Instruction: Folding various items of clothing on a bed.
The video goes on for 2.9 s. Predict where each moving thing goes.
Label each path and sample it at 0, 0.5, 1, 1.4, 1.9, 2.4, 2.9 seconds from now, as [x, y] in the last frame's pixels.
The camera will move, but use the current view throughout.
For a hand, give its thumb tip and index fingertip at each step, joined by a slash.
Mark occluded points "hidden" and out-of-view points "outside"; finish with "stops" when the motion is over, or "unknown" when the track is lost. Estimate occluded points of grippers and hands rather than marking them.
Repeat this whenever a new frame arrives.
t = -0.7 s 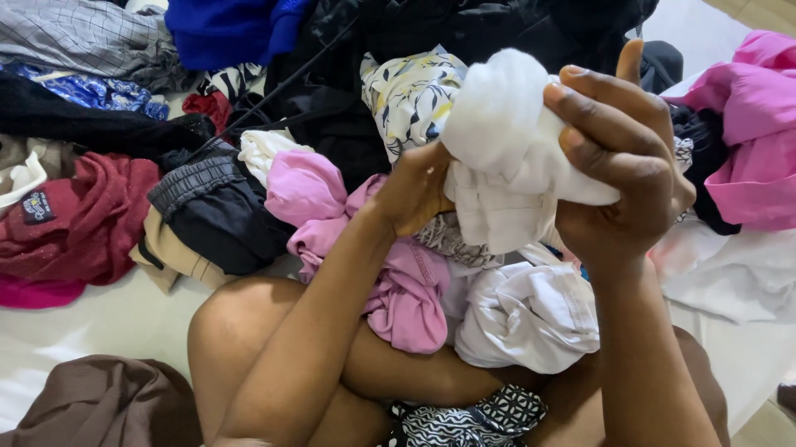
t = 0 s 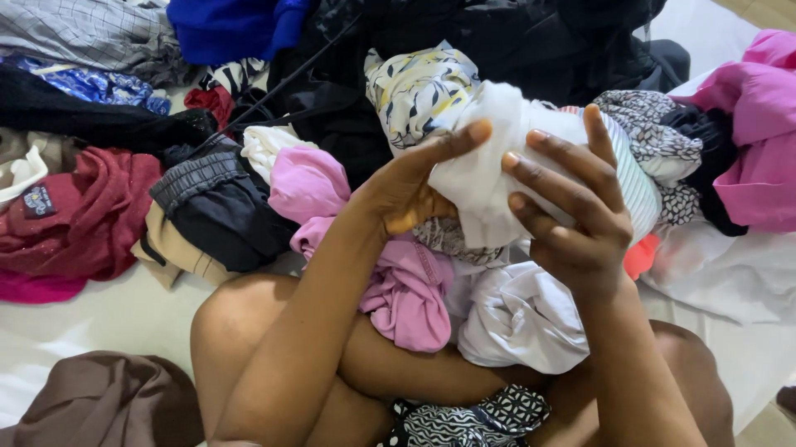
white folded garment: [500, 164] [507, 161] [521, 167] [516, 167] [530, 171] [529, 179] [520, 177]
left hand: [476, 128]/[499, 141] [485, 180]/[479, 125] [489, 222]/[483, 106] [493, 209]/[495, 125] [530, 218]/[528, 82] [534, 245]/[517, 101] [510, 237]/[498, 102]
right hand: [510, 194]/[519, 209] [561, 158]/[576, 109] [560, 198]/[562, 108] [534, 166]/[550, 130] [533, 161]/[550, 136] [539, 147]/[609, 91] [521, 157]/[546, 96]

